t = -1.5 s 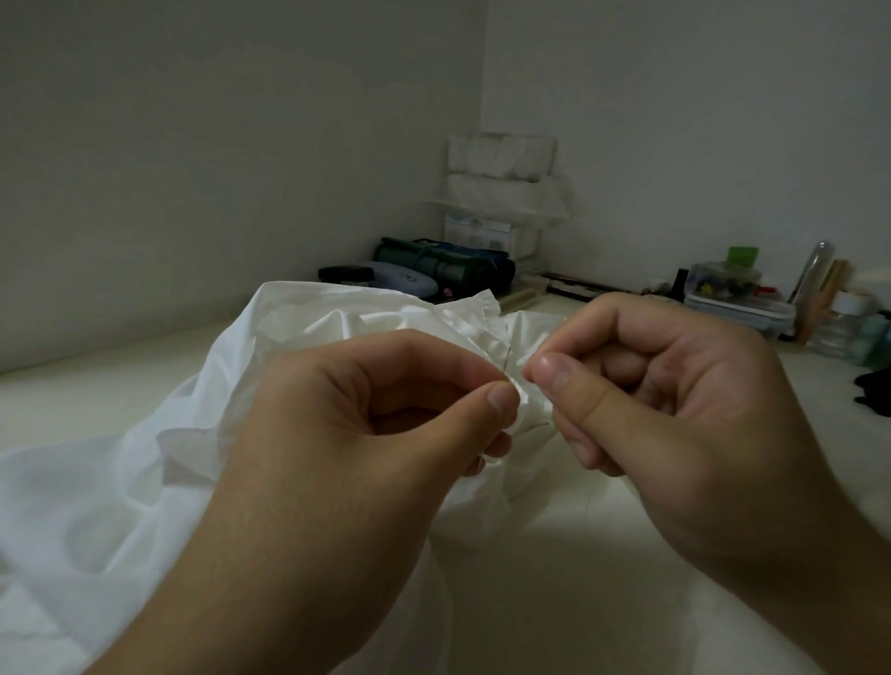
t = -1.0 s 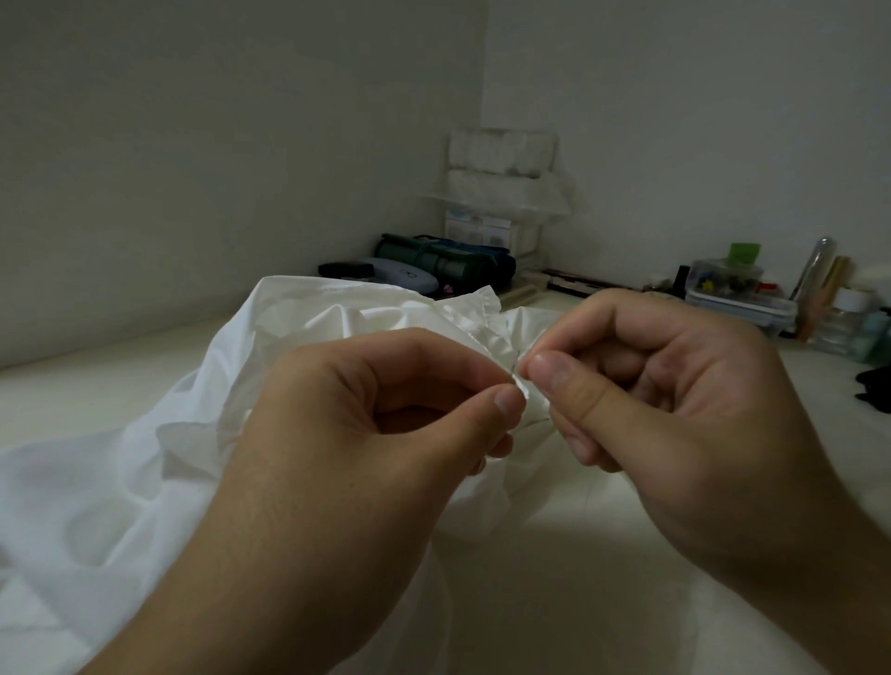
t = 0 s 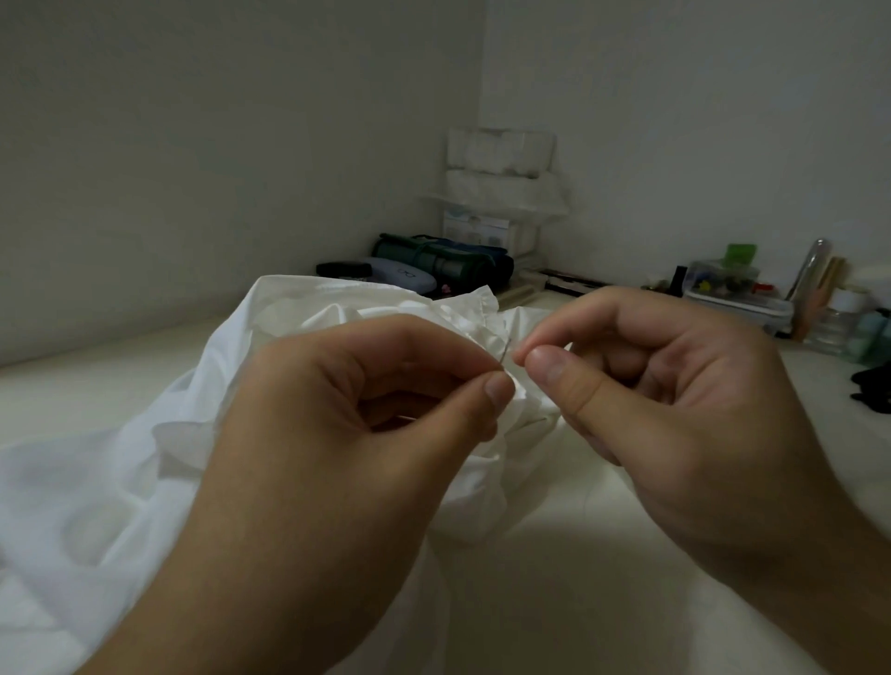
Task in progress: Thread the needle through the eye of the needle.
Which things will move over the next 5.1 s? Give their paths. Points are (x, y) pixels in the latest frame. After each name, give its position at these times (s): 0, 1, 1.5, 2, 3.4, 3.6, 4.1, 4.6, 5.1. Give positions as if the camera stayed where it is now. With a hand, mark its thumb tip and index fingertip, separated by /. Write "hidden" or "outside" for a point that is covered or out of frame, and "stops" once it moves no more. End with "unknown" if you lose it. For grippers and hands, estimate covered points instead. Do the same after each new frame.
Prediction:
sewing needle: (503, 360) (510, 375) stops
left hand: (526, 399)/(526, 384) (527, 412)/(536, 389) (532, 417)/(540, 392) (530, 418)/(540, 413) (529, 409)/(534, 379) (521, 411)/(510, 396) (518, 404)/(508, 385) (515, 410)/(508, 389) (527, 414)/(528, 389)

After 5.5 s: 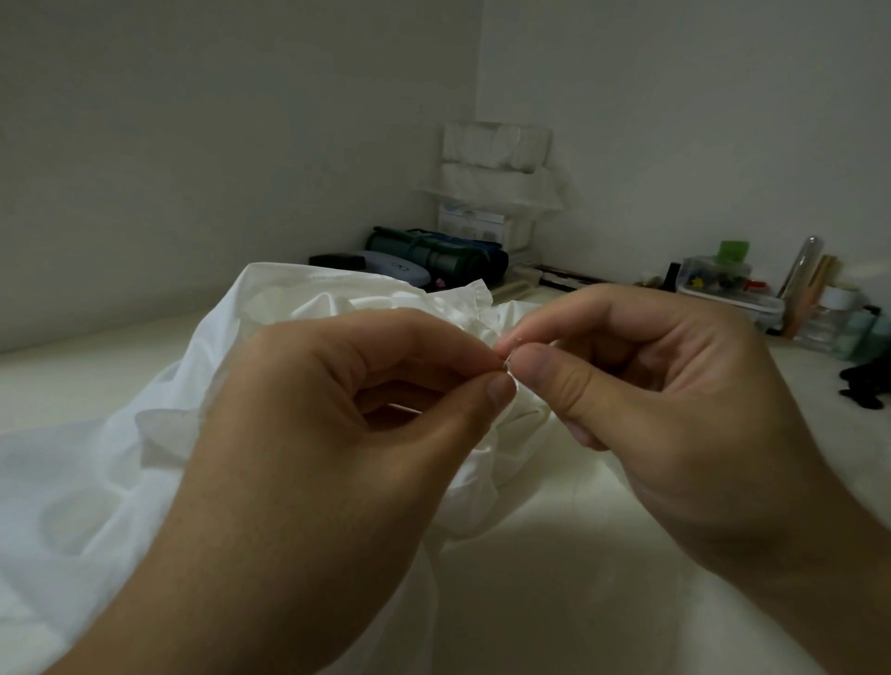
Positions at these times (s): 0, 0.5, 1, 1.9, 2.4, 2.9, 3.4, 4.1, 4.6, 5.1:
sewing needle: (505, 365) (505, 360) (498, 356) (538, 403) (500, 372) (473, 353) (494, 355) (495, 362) stops
white thread: (505, 362) (509, 356) (509, 365) (505, 492) (510, 388) (517, 362) (513, 350) (515, 357) stops
left hand: (521, 402)/(534, 371) (523, 397)/(527, 371) (516, 387)/(521, 360) (566, 454)/(545, 431) (539, 415)/(524, 407) (502, 373)/(495, 373) (530, 392)/(520, 381) (532, 395)/(524, 380) (531, 397)/(520, 385) (523, 399)/(517, 388)
right hand: (523, 367)/(508, 360) (529, 364)/(514, 356) (526, 370)/(514, 365) (548, 362)/(509, 306) (520, 395)/(508, 407) (534, 365)/(532, 376) (534, 357)/(539, 375) (536, 357)/(543, 385) (531, 359)/(538, 383) (529, 362)/(537, 386)

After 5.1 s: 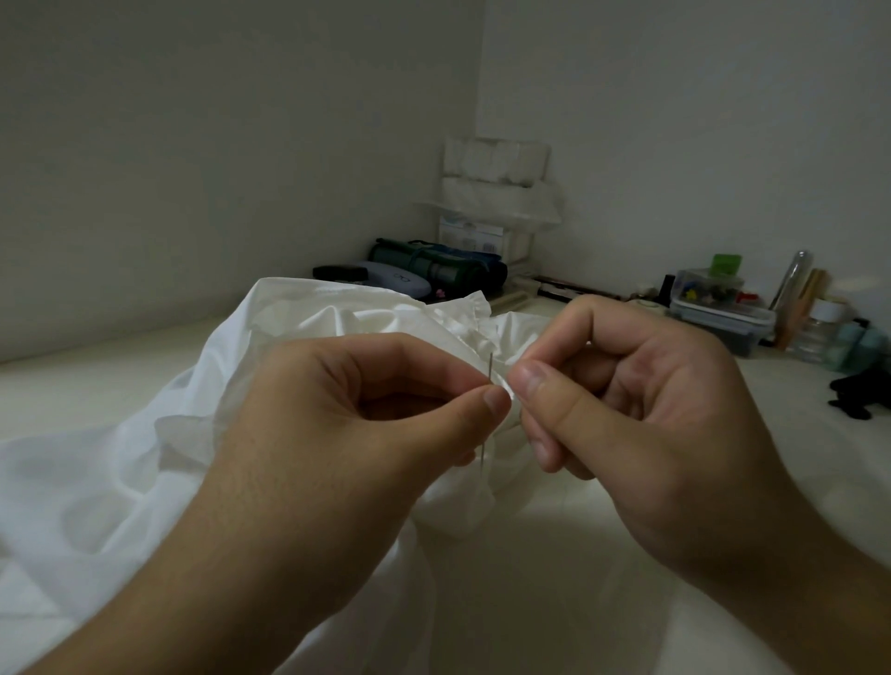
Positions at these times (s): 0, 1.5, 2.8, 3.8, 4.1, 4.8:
right hand: (522, 374)/(529, 396) (511, 382)/(520, 401) (513, 380)/(505, 387) (512, 384)/(510, 395) stops

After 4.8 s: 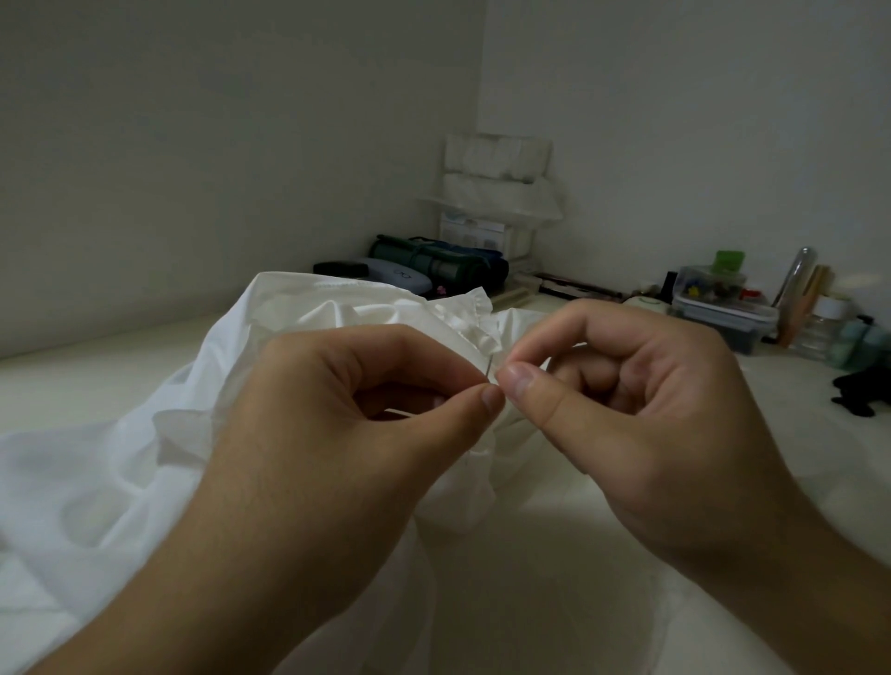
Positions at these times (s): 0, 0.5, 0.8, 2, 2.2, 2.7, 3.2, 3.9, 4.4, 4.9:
sewing needle: (487, 374) (492, 381) (488, 377) (492, 381) (492, 381) (473, 378) (482, 359) (467, 365) (481, 368) (495, 393)
white thread: (497, 372) (498, 374) (495, 373) (497, 374) (498, 376) (493, 380) (494, 385) (486, 397) (516, 359) (514, 359)
left hand: (518, 409)/(514, 397) (519, 413)/(520, 399) (521, 408)/(515, 400) (525, 412)/(519, 398) (523, 413)/(519, 404) (494, 387)/(497, 372) (488, 388)/(497, 385) (484, 369)/(500, 407) (480, 386)/(498, 406) (523, 403)/(517, 409)
right hand: (511, 380)/(511, 391) (507, 380)/(509, 390) (507, 379)/(507, 387) (507, 381)/(510, 392) (505, 382)/(506, 390) (503, 379)/(507, 388) (497, 392)/(501, 402) (486, 411)/(502, 418) (532, 378)/(528, 388) (542, 368)/(529, 374)

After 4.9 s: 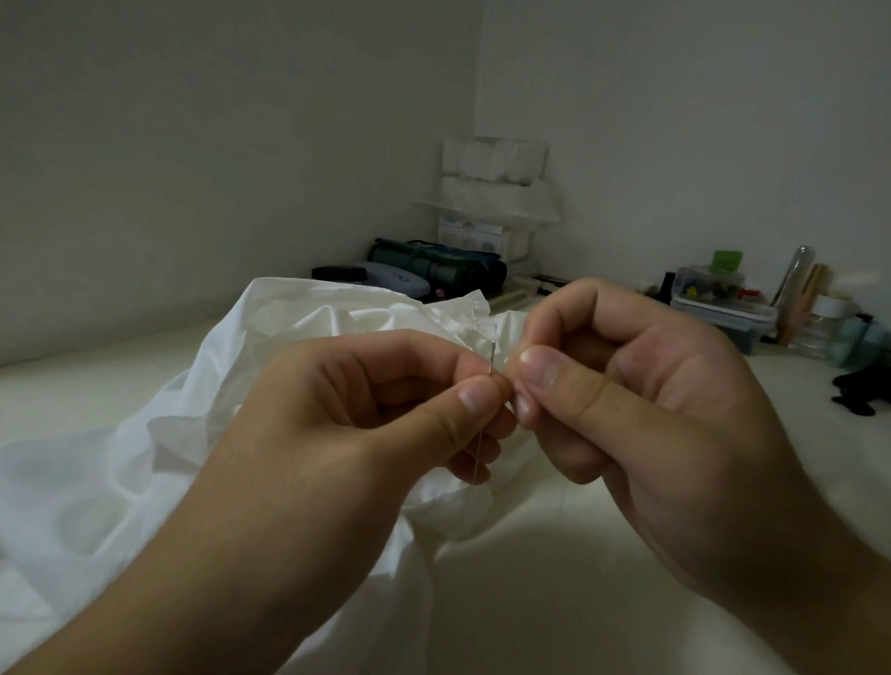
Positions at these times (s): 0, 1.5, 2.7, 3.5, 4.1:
sewing needle: (487, 397) (489, 396) (493, 391) (502, 376) (503, 375)
left hand: (515, 407)/(510, 413) (493, 404)/(508, 409) (500, 407)/(515, 412) (519, 410)/(522, 403) (516, 406)/(524, 399)

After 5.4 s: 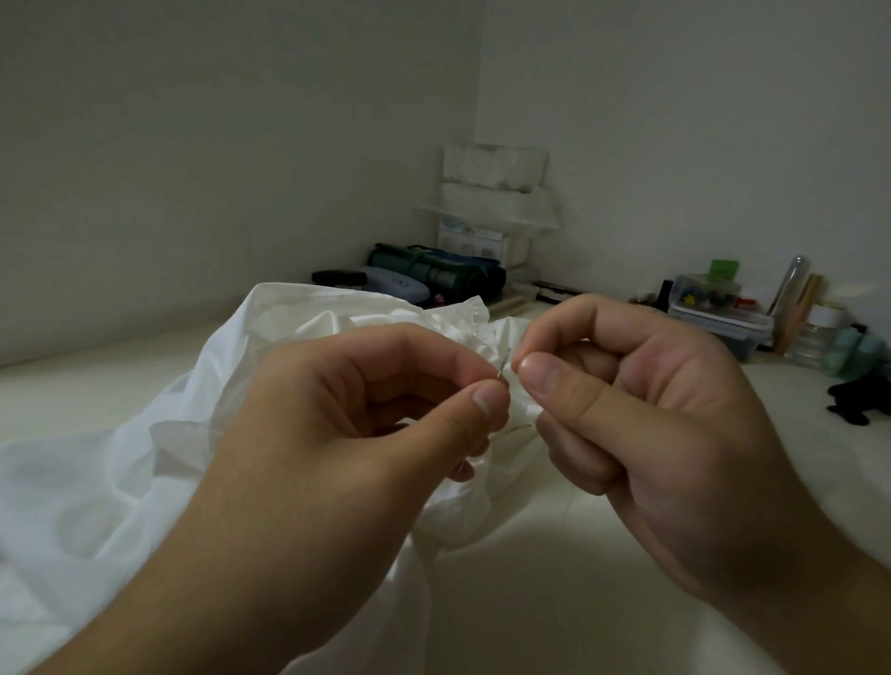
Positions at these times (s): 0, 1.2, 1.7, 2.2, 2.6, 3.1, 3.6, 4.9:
sewing needle: (500, 373) (505, 383) (503, 381) (503, 380) (505, 384) (503, 387) (505, 388) (470, 459)
white thread: (511, 366) (511, 377) (510, 374) (508, 375) (509, 381) (508, 382) (507, 384) (455, 371)
left hand: (515, 411)/(521, 400) (519, 419)/(527, 412) (518, 418)/(526, 411) (515, 415)/(525, 406) (520, 419)/(526, 407) (522, 424)/(524, 416) (525, 422)/(525, 409) (435, 348)/(452, 397)
right hand: (539, 373)/(523, 378) (535, 376)/(517, 379) (535, 379)/(519, 379) (533, 381)/(518, 382) (529, 380)/(514, 380) (527, 382)/(510, 379) (525, 387)/(505, 385) (487, 422)/(477, 420)

